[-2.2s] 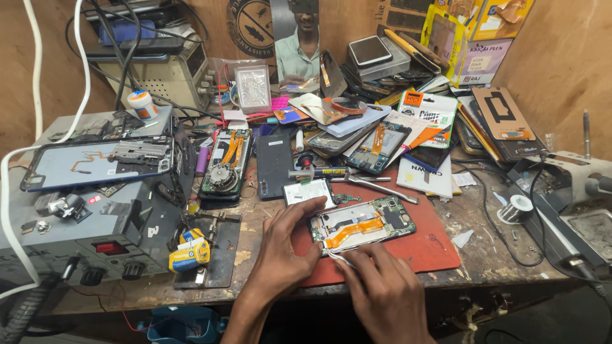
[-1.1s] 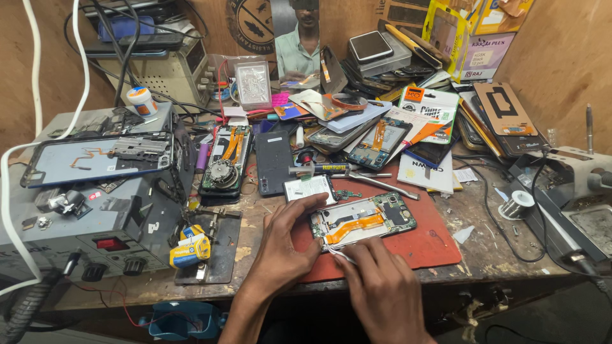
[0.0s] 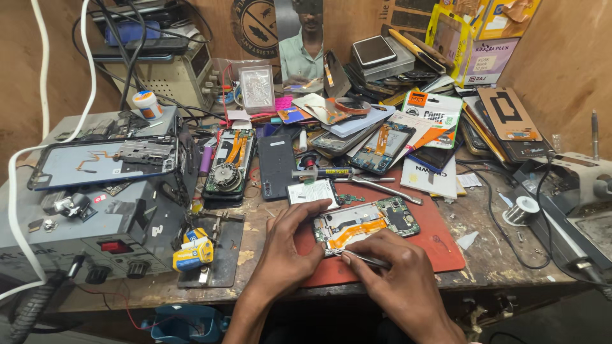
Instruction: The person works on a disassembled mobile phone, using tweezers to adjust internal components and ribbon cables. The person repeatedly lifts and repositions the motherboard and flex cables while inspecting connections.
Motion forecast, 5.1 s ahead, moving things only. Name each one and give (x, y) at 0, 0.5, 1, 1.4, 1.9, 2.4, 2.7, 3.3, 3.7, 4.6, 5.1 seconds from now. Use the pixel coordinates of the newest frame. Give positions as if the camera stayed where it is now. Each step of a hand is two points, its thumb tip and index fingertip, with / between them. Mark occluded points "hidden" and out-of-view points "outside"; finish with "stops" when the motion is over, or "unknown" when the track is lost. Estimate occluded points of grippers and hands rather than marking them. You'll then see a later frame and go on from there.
opened phone with orange flex cable: (366, 226) (366, 227) (363, 227) (363, 228) (366, 230) (366, 219) (366, 219) (354, 203) (362, 196) (358, 202) (362, 201)
left hand: (320, 247)/(327, 204) (318, 248)/(326, 204) (318, 244)/(326, 208) (327, 240)/(314, 213) (338, 264)/(322, 216) (330, 252)/(322, 209) (326, 233)/(303, 210) (314, 208)/(307, 184) (318, 209)/(306, 189) (317, 224)/(310, 195) (323, 224)/(311, 191)
right hand: (350, 257)/(351, 244) (346, 257)/(348, 244) (406, 203)/(411, 196) (401, 204)/(410, 193) (384, 217)/(396, 202) (387, 221)/(400, 189) (400, 214)/(414, 200) (385, 221)/(413, 175) (389, 213)/(395, 200) stops

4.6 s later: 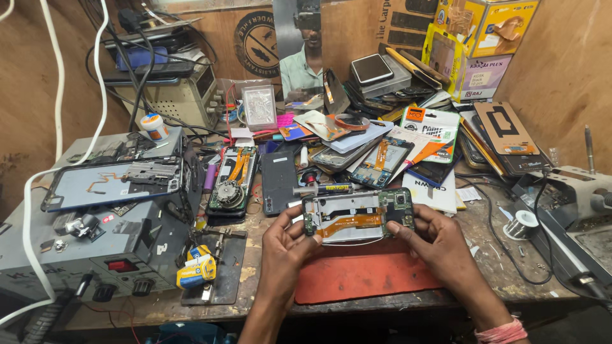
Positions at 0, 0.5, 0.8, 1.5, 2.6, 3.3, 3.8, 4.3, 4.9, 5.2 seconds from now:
opened phone with orange flex cable: (358, 216) (362, 215) (360, 218) (360, 222) (353, 236) (366, 222) (366, 227) (368, 222) (363, 221) (345, 202)
left hand: (318, 239)/(310, 210) (323, 238)/(312, 205) (322, 237)/(315, 211) (327, 241)/(317, 215) (329, 248)/(315, 231) (355, 214)/(350, 202) (339, 235)/(338, 225) (349, 237)/(349, 220) (358, 233)/(351, 214) (341, 218)/(330, 202)
right hand: (393, 230)/(393, 217) (393, 228)/(395, 217) (394, 227)/(394, 221) (387, 216)/(396, 226) (376, 233)/(379, 215) (389, 218)/(384, 204) (387, 215)/(384, 205) (388, 212)/(384, 202) (385, 212)/(377, 198) (387, 214)/(371, 205)

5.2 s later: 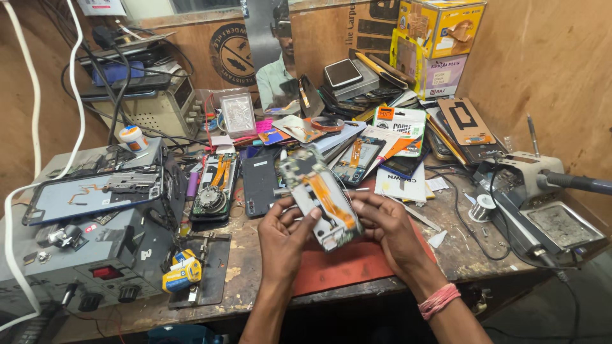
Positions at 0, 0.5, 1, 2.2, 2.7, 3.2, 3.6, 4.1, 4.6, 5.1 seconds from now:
opened phone with orange flex cable: (319, 198) (312, 208) (322, 215) (334, 195) (336, 188) (332, 194) (331, 194) (331, 198) (329, 197) (329, 204)
left hand: (316, 212)/(306, 198) (297, 198)/(286, 186) (311, 201)/(285, 181) (362, 266)/(361, 256) (379, 275)/(356, 234) (316, 195)/(311, 183) (324, 197)/(310, 185) (316, 189)/(310, 178) (304, 202)/(313, 197) (316, 206)/(277, 170)
right hand: (358, 206)/(345, 199) (350, 219)/(338, 209) (348, 216)/(334, 213) (359, 201)/(348, 200) (359, 201)/(349, 199) (359, 203)/(345, 200) stops

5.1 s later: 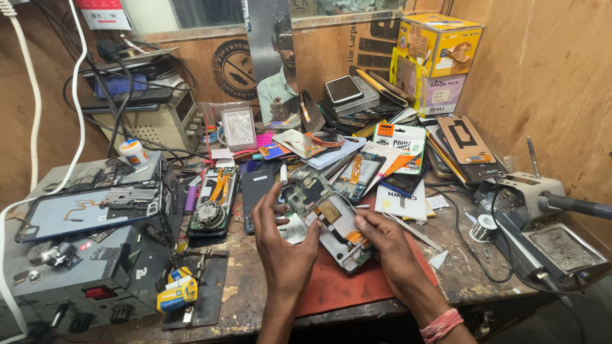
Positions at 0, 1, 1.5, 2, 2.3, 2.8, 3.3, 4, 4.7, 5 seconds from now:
opened phone with orange flex cable: (330, 220) (330, 233) stops
left hand: (317, 223)/(278, 186) (294, 229)/(282, 205) (288, 221)/(284, 206) (283, 233)/(284, 207) (285, 230)/(284, 207) (287, 228)/(285, 207) (288, 224)/(287, 208) (279, 230)/(286, 207) (274, 222)/(287, 209) (282, 223)/(286, 209)
right hand: (358, 219)/(342, 217) (358, 224)/(343, 226) stops

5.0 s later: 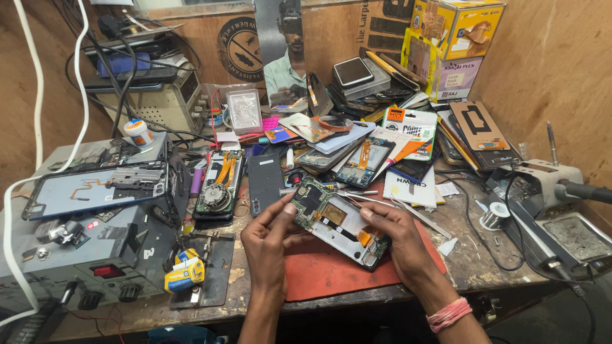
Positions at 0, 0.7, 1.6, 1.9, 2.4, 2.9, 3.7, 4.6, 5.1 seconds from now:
left hand: (290, 207)/(294, 193) (290, 197)/(295, 198) (305, 213)/(299, 195) (316, 211)/(302, 193) (317, 213)/(302, 195) (291, 214)/(288, 196) (297, 240)/(297, 238) (320, 210)/(303, 188) (317, 206)/(302, 184)
right hand: (366, 213)/(351, 215) (365, 214)/(350, 217) (369, 210)/(355, 214) (368, 211)/(354, 216) (367, 212)/(354, 214) (367, 210)/(355, 215) (368, 207)/(357, 212) (374, 207)/(360, 208) (342, 205)/(340, 219)

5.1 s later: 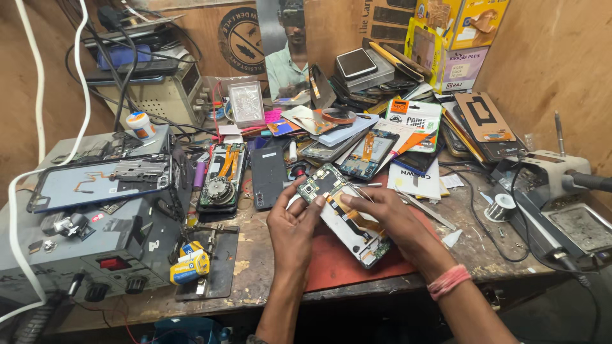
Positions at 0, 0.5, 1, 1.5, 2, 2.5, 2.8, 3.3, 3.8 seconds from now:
opened phone with orange flex cable: (344, 215) (349, 218) (351, 220) (348, 222) (347, 222) (349, 225) (350, 226) (348, 199) (354, 199)
left hand: (321, 199)/(305, 177) (330, 200)/(313, 172) (336, 203)/(318, 175) (334, 200)/(324, 182) (332, 202)/(325, 185) (331, 202)/(324, 186) (334, 202)/(327, 182) (342, 180)/(335, 161) (345, 186)/(341, 172)
right hand: (345, 198)/(344, 212) (338, 196)/(342, 207) (342, 200)/(349, 215) (340, 201)/(345, 214) (338, 200)/(337, 210) (339, 203)/(353, 221) (339, 203)/(345, 217) (353, 181)/(346, 185) (356, 185)/(350, 184)

